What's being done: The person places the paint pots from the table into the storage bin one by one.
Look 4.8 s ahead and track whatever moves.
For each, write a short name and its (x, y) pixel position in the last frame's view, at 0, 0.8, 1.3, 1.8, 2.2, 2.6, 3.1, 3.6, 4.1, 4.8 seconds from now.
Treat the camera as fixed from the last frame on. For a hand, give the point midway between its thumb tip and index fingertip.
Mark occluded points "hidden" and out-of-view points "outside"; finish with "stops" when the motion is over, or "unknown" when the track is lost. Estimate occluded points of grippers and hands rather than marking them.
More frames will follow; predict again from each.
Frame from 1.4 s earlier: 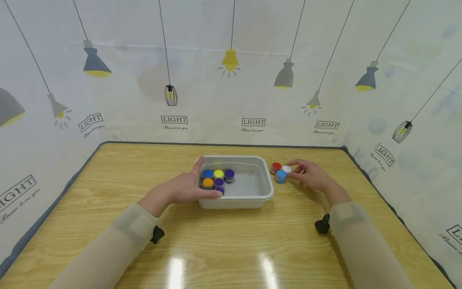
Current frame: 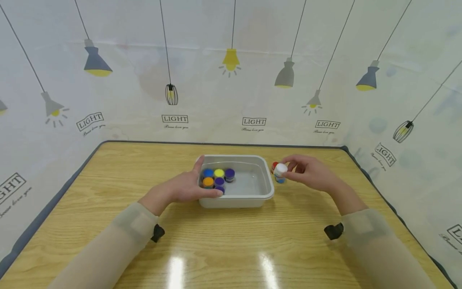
white-lidded paint pot: (281, 170) (241, 174) (231, 175) (231, 179) (231, 182) stops
right hand: (279, 170) (242, 173) (232, 174) (232, 178) (232, 180) (233, 181) (233, 180) (234, 180) (239, 166) (282, 168)

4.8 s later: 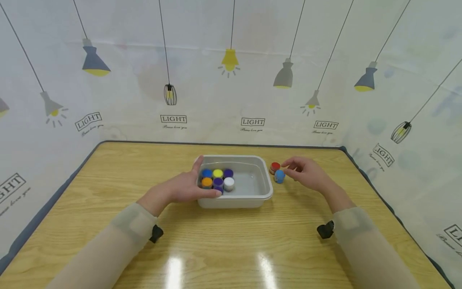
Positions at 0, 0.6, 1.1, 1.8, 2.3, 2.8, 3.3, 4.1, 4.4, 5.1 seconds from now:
light blue paint pot: (279, 177) (280, 176) (281, 176) (283, 177) (280, 166) (259, 170) (240, 176) (230, 186) (230, 188) (230, 190)
right hand: (281, 168) (280, 174) (278, 174) (281, 174) (279, 166) (260, 170) (242, 174) (231, 182) (231, 186) (231, 188)

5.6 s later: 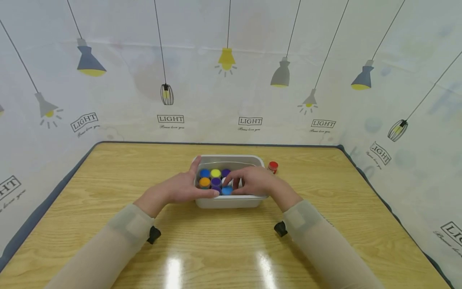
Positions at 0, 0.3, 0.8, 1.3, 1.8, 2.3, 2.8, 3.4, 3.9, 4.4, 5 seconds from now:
red paint pot: (273, 167) (273, 167) (273, 167) (273, 167) (273, 167) (273, 167) (272, 167) (273, 167) (278, 163) (268, 162) (245, 167)
right hand: (229, 188) (228, 189) (228, 185) (240, 166) (269, 166) (277, 166) (272, 165) (271, 166) (275, 162) (267, 163) (246, 167)

